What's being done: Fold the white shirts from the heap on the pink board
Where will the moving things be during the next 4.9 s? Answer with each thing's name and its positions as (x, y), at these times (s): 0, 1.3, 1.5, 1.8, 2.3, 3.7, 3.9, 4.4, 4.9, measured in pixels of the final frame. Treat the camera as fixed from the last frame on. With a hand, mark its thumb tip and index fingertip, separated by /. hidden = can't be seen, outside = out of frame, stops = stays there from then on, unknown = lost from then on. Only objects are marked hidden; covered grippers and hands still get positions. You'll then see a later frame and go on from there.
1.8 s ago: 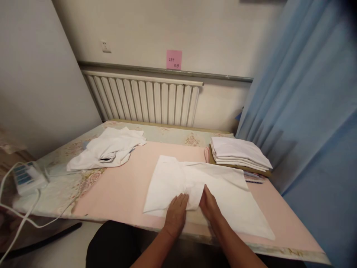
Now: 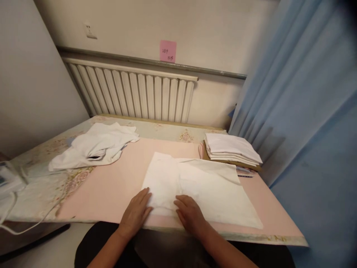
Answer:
white collared shirt: (192, 190) (193, 190) (192, 190) (192, 190) (191, 190) (172, 186) (172, 186) (173, 187) (173, 189)
left hand: (150, 206)/(151, 193) (144, 201)/(148, 200) (164, 194)/(166, 185) (166, 196)/(168, 185) (159, 193)/(159, 183) unknown
right hand: (181, 209)/(174, 201) (188, 216)/(187, 222) (187, 217)/(187, 223) (185, 217)/(181, 218) (170, 202)/(165, 193) (146, 205)/(143, 196) (147, 205)/(144, 196) (145, 207)/(143, 197) (142, 211)/(139, 199)

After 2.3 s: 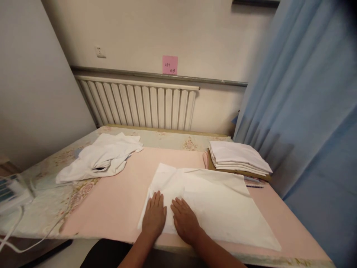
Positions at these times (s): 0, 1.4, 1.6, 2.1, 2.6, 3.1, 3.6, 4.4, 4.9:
white collared shirt: (198, 203) (175, 195) (176, 197) (179, 201) (181, 204) stops
right hand: (176, 216)/(170, 206) (151, 220)/(148, 210) (152, 220)/(149, 210) (150, 222)/(147, 211) (147, 227)/(144, 213) (150, 227)/(147, 212) (159, 228)/(156, 212) stops

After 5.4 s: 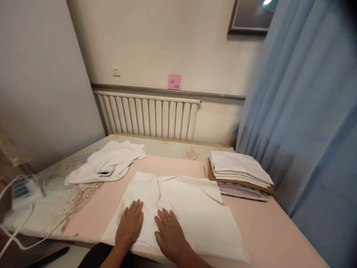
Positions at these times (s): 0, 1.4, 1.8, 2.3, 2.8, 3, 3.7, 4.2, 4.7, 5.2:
left hand: (141, 213)/(142, 202) (156, 213)/(158, 203) stops

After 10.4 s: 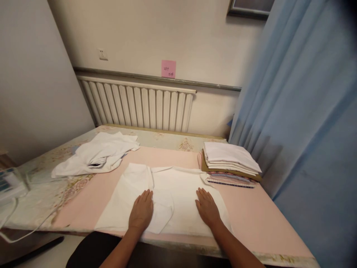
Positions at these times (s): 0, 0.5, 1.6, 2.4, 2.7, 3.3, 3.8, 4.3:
left hand: (151, 201)/(153, 192) (165, 207)/(166, 195) (128, 172)/(126, 174) (120, 184)/(117, 184) (144, 193)/(144, 184) (151, 196)/(150, 187) stops

